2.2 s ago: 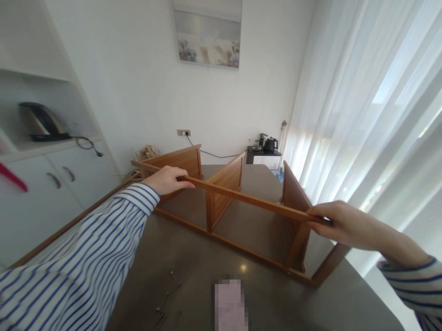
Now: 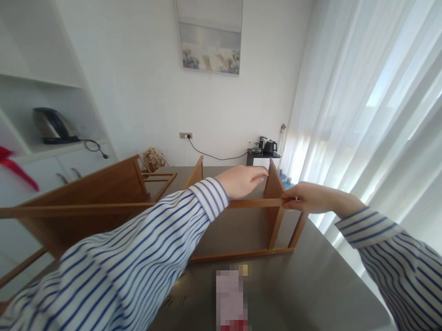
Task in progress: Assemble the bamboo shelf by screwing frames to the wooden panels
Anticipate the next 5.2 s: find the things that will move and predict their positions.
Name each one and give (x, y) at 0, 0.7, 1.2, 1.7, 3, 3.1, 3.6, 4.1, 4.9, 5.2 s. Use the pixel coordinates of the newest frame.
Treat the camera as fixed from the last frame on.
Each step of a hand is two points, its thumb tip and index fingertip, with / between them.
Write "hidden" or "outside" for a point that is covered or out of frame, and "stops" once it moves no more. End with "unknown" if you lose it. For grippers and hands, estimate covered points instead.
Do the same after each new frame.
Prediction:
bamboo shelf frame with three panels: (221, 230) (185, 191) stops
small silver hex key: (296, 198) hidden hidden hidden (294, 211) (296, 211) (293, 209) (291, 207) stops
right hand: (286, 207)/(290, 212) (285, 209)/(275, 202) (315, 217)/(310, 210) (293, 248)/(289, 250) (298, 221)/(294, 208) (299, 220)/(297, 209) (298, 219)/(293, 211) (296, 217)/(290, 210) (297, 217)/(290, 210) (293, 217)/(290, 214)

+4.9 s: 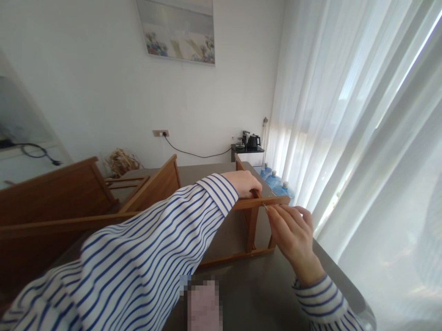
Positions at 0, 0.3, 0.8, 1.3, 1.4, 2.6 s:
right hand: (275, 218)/(266, 211) (271, 219)/(267, 215) (269, 220)/(269, 225) (272, 219)/(270, 216) (273, 219)/(269, 215) (267, 212)/(267, 220)

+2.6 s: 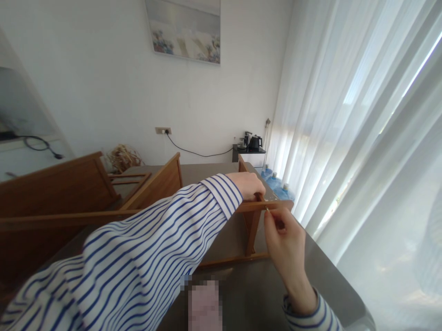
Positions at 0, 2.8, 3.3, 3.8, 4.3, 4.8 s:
small silver hex key: (268, 211) (278, 206) (275, 210) (268, 213) (266, 212) (253, 219)
right hand: (269, 215)/(268, 223) (273, 214)/(288, 189) (273, 214)/(286, 198) (270, 219)/(274, 223) (265, 218)/(263, 224) (263, 214)/(259, 212)

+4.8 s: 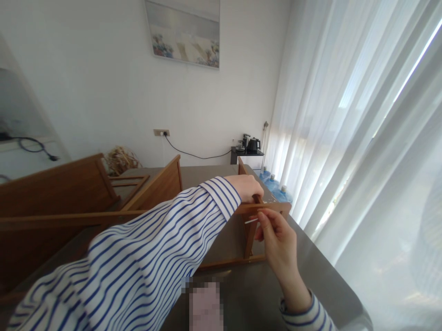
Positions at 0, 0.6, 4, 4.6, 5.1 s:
small silver hex key: (253, 221) (266, 206) (266, 215) (252, 219) (268, 203)
right hand: (262, 216)/(259, 214) (269, 215)/(263, 209) (267, 225)/(269, 215) (257, 224)/(256, 214) (268, 207)/(273, 190)

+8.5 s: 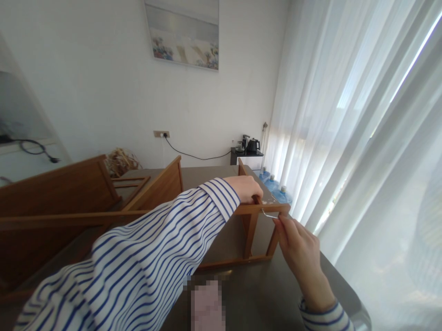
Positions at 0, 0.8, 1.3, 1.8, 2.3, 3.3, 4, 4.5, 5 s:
bamboo shelf frame with three panels: (150, 199) (150, 197) (150, 198) (151, 197) (150, 197) (151, 197) (151, 199) (148, 229) (149, 226)
small silver hex key: (269, 216) (267, 216) (264, 213) (264, 214) (263, 211) (264, 213) hidden hidden (279, 269)
left hand: (253, 202)/(258, 204) (253, 203)/(257, 204) (253, 202)/(256, 204) (253, 202)/(257, 204) (253, 202)/(256, 204) (253, 203)/(257, 204) (251, 203)/(257, 203) (257, 208)/(254, 205) (228, 273)/(224, 260)
right hand: (278, 225)/(279, 222) (268, 221)/(279, 233) (266, 220)/(273, 234) (265, 220)/(269, 235) (265, 219)/(269, 234) (265, 220)/(268, 230) (271, 263)/(274, 271) (280, 271)/(281, 276) (278, 268)/(280, 268)

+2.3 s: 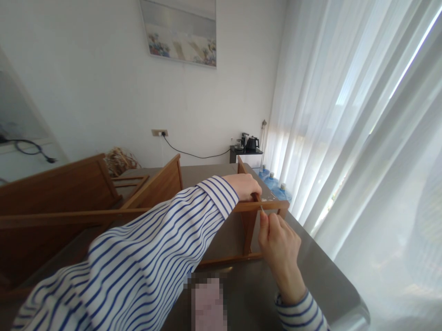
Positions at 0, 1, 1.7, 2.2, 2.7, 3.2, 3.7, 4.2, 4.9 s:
bamboo shelf frame with three panels: (148, 196) (149, 196) (149, 198) (146, 228) (148, 225) (149, 224) (148, 224) (147, 218) (142, 220)
small silver hex key: (262, 209) (263, 210) hidden hidden (278, 265) (278, 267) (277, 269) (276, 271) hidden
left hand: (252, 199)/(255, 202) (253, 200)/(256, 202) (251, 200)/(257, 201) (256, 205)/(253, 202) (228, 270)/(224, 257) (226, 264)/(222, 265) (228, 261)/(223, 262) (228, 259)/(225, 259) (254, 248)/(251, 233)
right hand: (265, 216)/(269, 231) (264, 217)/(268, 227) (271, 260)/(274, 267) (280, 268)/(281, 272) (278, 264)/(280, 264) (254, 237)/(252, 240) (256, 238)/(254, 241) (271, 242)/(273, 240) (265, 245)/(269, 252)

